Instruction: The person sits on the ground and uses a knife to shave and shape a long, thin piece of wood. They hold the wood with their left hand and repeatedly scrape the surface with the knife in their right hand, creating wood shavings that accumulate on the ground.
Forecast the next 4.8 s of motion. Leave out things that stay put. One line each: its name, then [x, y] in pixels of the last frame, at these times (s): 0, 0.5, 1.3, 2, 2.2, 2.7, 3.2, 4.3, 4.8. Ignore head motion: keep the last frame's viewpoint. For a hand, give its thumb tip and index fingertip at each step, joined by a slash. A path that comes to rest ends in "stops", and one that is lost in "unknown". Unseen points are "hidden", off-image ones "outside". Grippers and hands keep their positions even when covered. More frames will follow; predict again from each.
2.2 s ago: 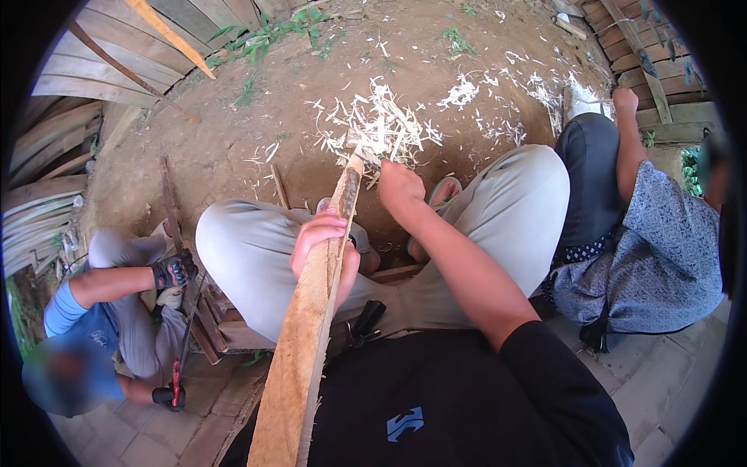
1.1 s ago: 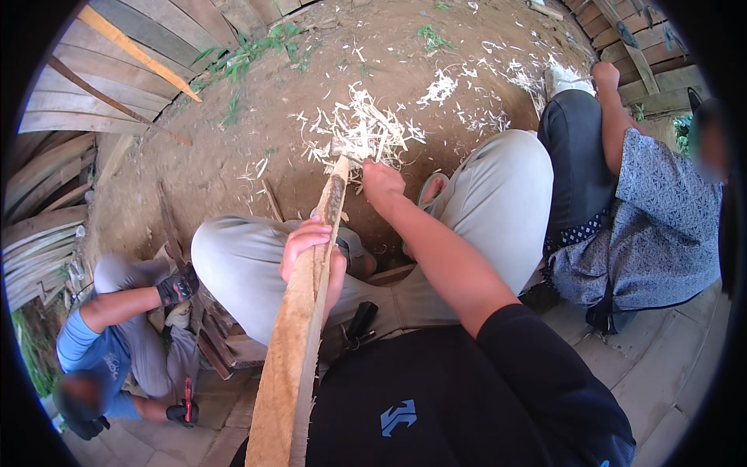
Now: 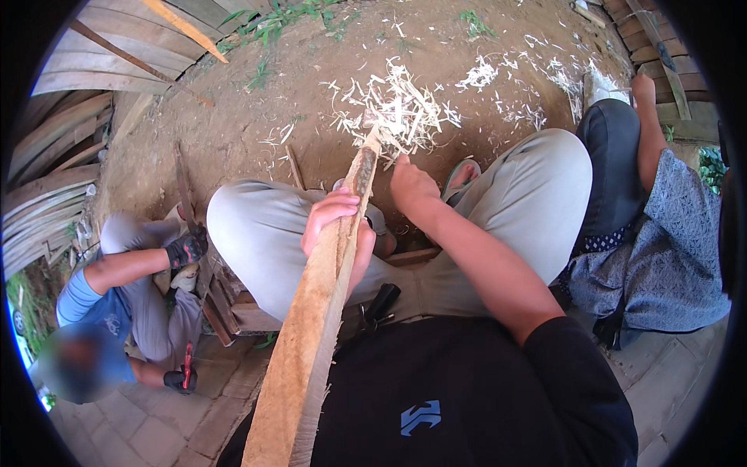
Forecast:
long pale wooden stick: [323, 292] [323, 291] [351, 301] [349, 307] [344, 308] [344, 299] [357, 289] [350, 288] [350, 290]
knife: [389, 142] [397, 141] [392, 136] [381, 142] [380, 142] [395, 127] [389, 139] [391, 142] [399, 122]
left hand: [363, 224]/[353, 209] [365, 224]/[354, 208] [371, 230]/[376, 212] [374, 234]/[375, 219] [364, 234]/[371, 219] [371, 231]/[376, 217] [376, 235]/[377, 220] [379, 234]/[355, 216] [380, 230]/[354, 219]
right hand: [402, 176]/[406, 170] [409, 158]/[415, 153] [417, 143]/[420, 139] [407, 145]/[406, 144] [407, 146]/[405, 144] [422, 134]/[423, 133] [412, 141]/[415, 138] [420, 141]/[420, 137] [426, 138]/[428, 134]

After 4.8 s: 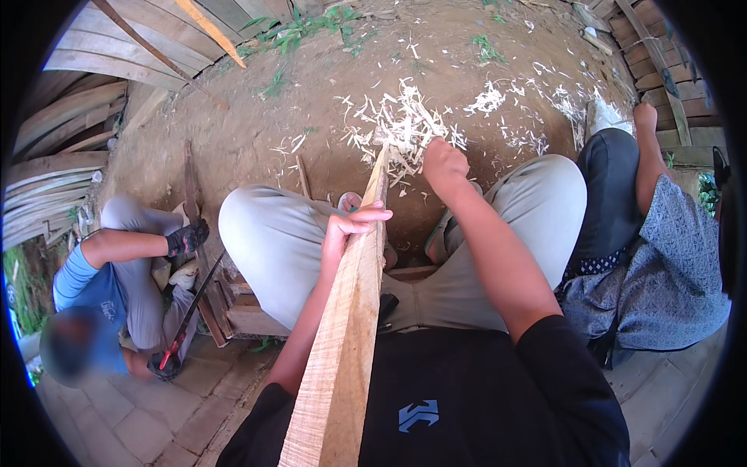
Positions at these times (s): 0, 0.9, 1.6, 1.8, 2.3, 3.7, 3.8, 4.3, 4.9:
knife: [410, 140] [397, 151] [402, 156] [400, 159] [395, 158] [406, 157] [407, 155] [394, 150] [399, 160]
left hand: [386, 242]/[363, 229] [387, 246]/[364, 226] [383, 241]/[364, 228] [385, 244]/[367, 228] [388, 245]/[372, 230] [387, 237]/[375, 228] stops
right hand: [434, 158]/[436, 154] [418, 161]/[416, 161] [427, 161]/[426, 157] [430, 159]/[429, 155] [423, 157]/[422, 154] [432, 156]/[436, 151] [434, 156]/[437, 151] [419, 163]/[419, 160] [426, 164]/[426, 161]

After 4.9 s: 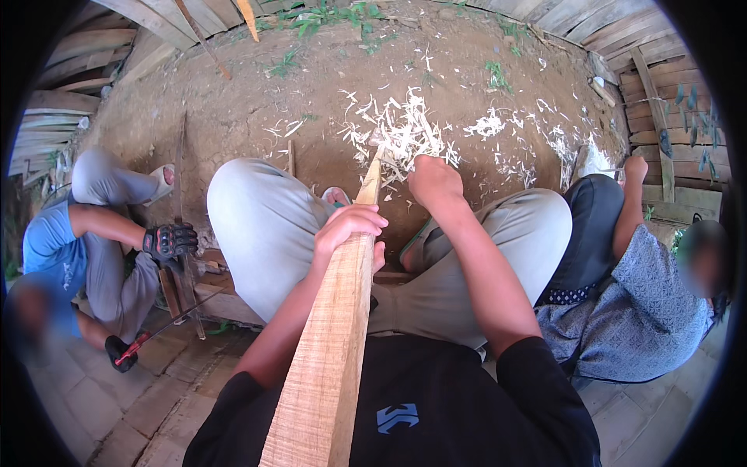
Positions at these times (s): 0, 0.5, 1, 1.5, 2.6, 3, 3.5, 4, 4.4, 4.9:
long pale wooden stick: [342, 299] [341, 299] [342, 299] [343, 299] [337, 295] [344, 300] [341, 293] [236, 261] [290, 281] [313, 293]
knife: [397, 166] [386, 161] [399, 160] [391, 152] [404, 153] [401, 153] [405, 165] [396, 160] [382, 171] [392, 147]
left hand: [381, 241]/[377, 231] [381, 240]/[377, 230] [380, 241]/[377, 231] [379, 241]/[378, 231] [384, 243]/[360, 216] [394, 308]/[328, 267] [381, 292]/[327, 266] [301, 230]/[247, 188] [321, 289]/[287, 239] [352, 317]/[280, 241]
right hand: [423, 175]/[422, 172] [405, 179]/[404, 176] [421, 166]/[422, 164] [413, 168]/[413, 166] [425, 166]/[424, 162] [423, 166]/[423, 162] [427, 174]/[427, 172] [406, 161]/[410, 168] [381, 157]/[382, 169] [396, 155]/[404, 163]

